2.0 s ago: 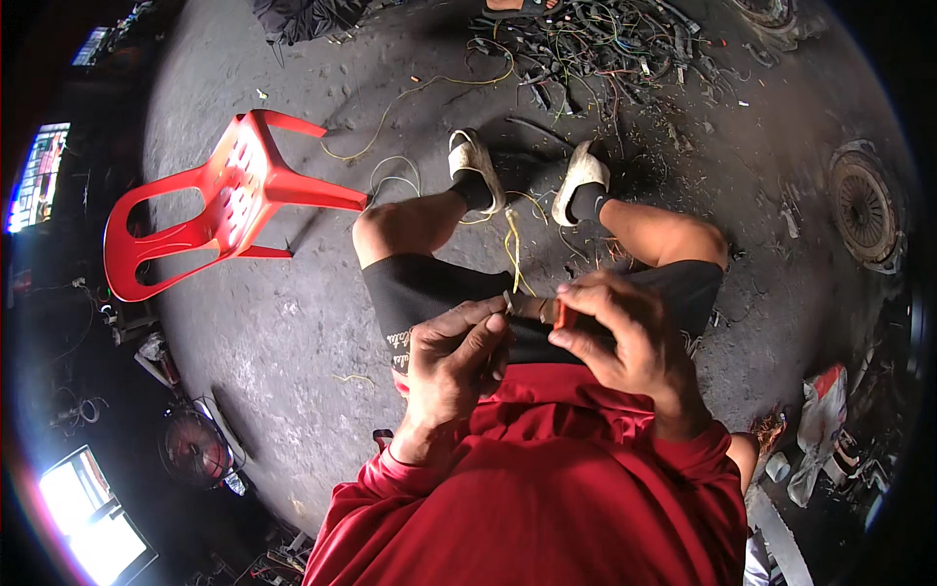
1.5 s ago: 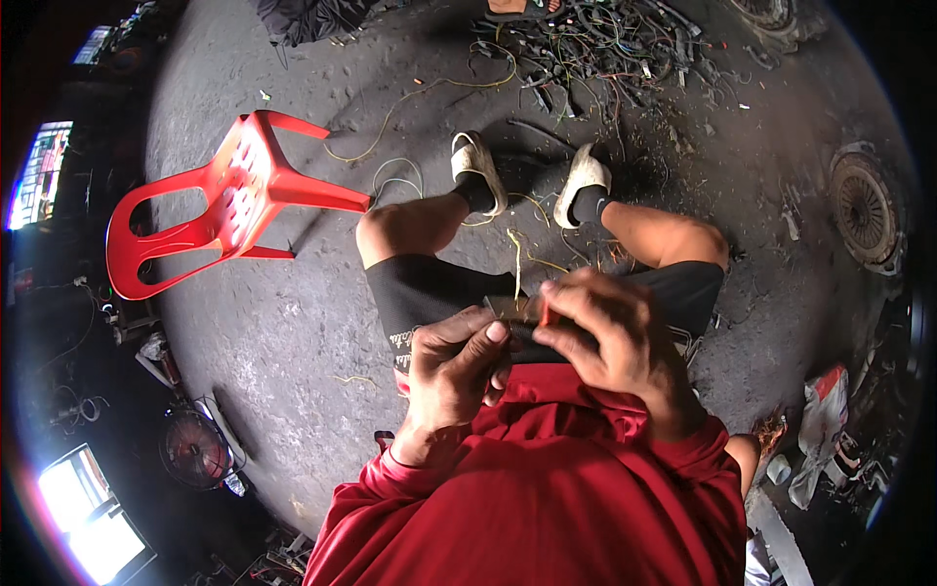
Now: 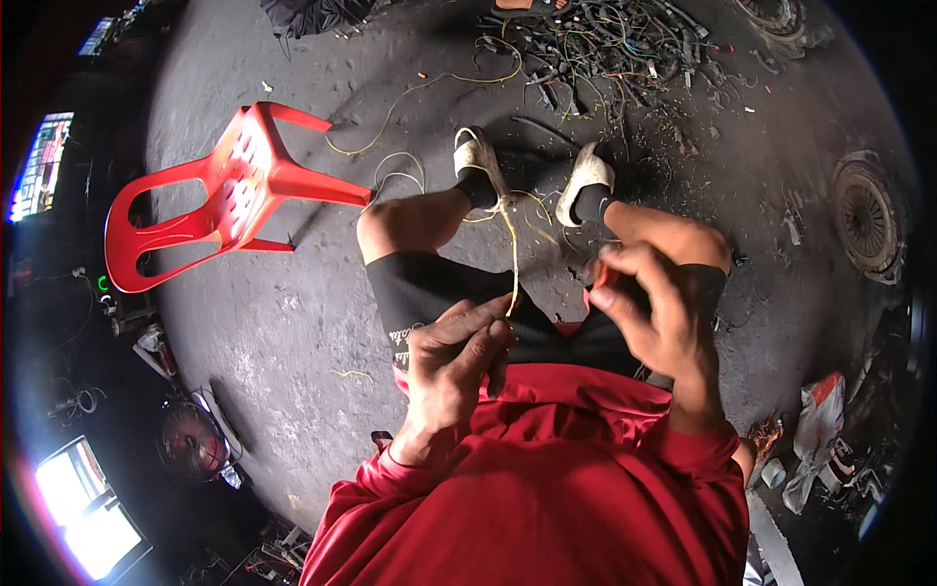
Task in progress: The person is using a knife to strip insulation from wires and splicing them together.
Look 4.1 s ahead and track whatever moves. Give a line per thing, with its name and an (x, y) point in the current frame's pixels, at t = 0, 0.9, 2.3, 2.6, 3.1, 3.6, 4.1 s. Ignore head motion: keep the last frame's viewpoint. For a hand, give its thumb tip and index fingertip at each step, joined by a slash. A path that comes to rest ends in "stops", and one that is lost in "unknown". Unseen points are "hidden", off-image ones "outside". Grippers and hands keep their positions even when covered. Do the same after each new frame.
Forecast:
orange-handled utility knife: (600, 278) (563, 292) (529, 308) (534, 319) (548, 297) (544, 314) (550, 296)
left hand: (499, 327)/(513, 303) (517, 322)/(529, 303) (495, 303)/(513, 299) (501, 317)/(519, 304) (496, 316)/(513, 295) (502, 321)/(522, 302) (496, 313)/(514, 289)
right hand: (596, 290)/(609, 264) (568, 303)/(551, 279) (524, 330)/(545, 301) (535, 340)/(553, 308) (552, 305)/(572, 282) (541, 338)/(561, 308) (553, 304)/(571, 278)

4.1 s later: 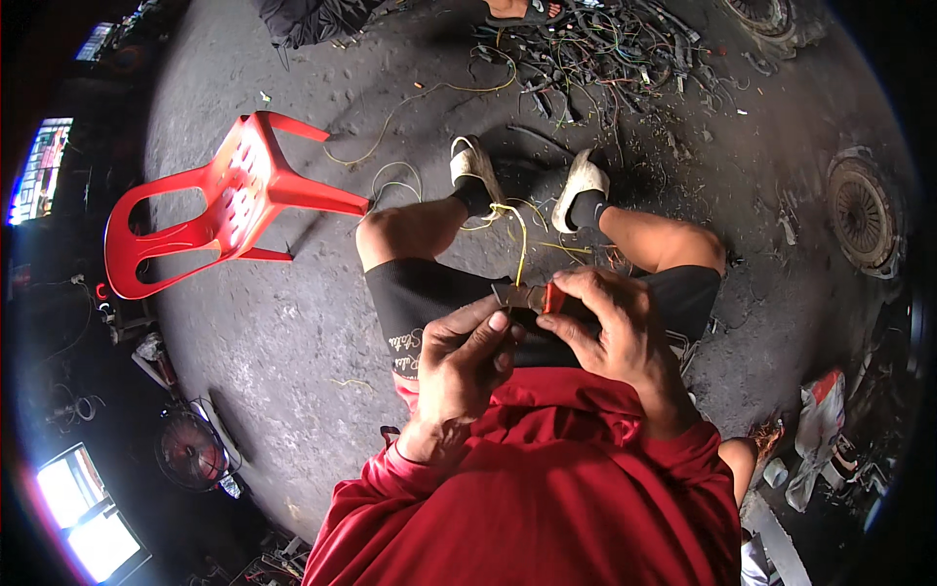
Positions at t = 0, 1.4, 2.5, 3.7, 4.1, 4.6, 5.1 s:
orange-handled utility knife: (549, 299) (574, 296) (554, 320) (546, 313) (580, 302) (582, 269) (556, 305)
yellow insulated wire: (521, 267) (519, 273) (527, 275) (529, 273) (522, 276) (528, 286) (529, 276)
left hand: (496, 315)/(513, 292) (493, 321)/(512, 298) (499, 324)/(516, 302) (500, 330)/(522, 314) (493, 323)/(512, 302) (500, 332)/(518, 312) (504, 324)/(521, 306)
right hand: (552, 306)/(569, 281) (568, 315)/(588, 281) (551, 342)/(569, 305) (544, 339)/(560, 298) (576, 323)/(595, 289) (585, 287)/(600, 258) (540, 334)/(562, 289)

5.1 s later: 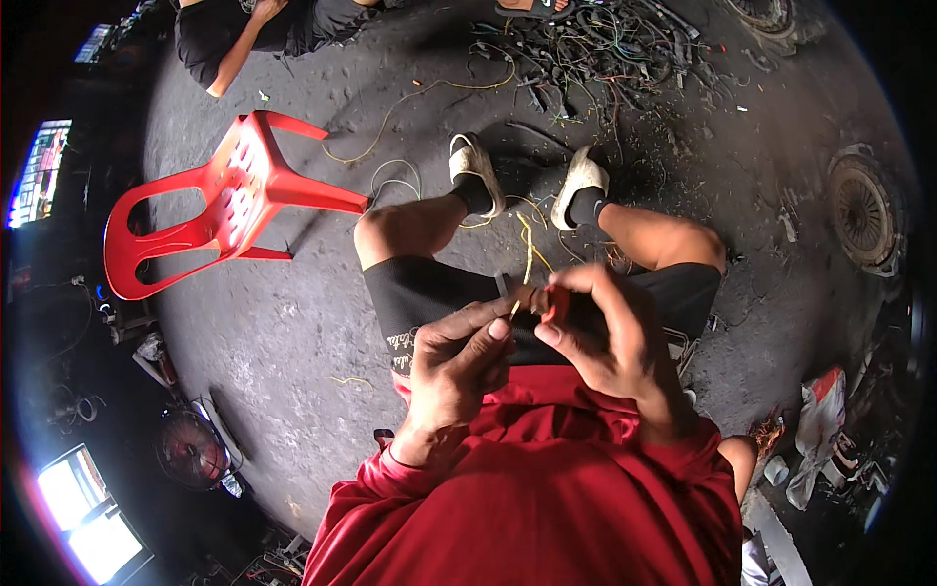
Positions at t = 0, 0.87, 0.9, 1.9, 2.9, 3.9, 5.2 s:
orange-handled utility knife: (553, 303) (530, 309) (527, 312) (575, 293) (548, 321) (564, 309) (543, 317)
right hand: (538, 333)/(560, 287) (538, 322)/(535, 265) (535, 330)/(532, 279) (581, 308)/(590, 278) (550, 339)/(559, 303) (568, 329)/(576, 296) (544, 342)/(551, 302)

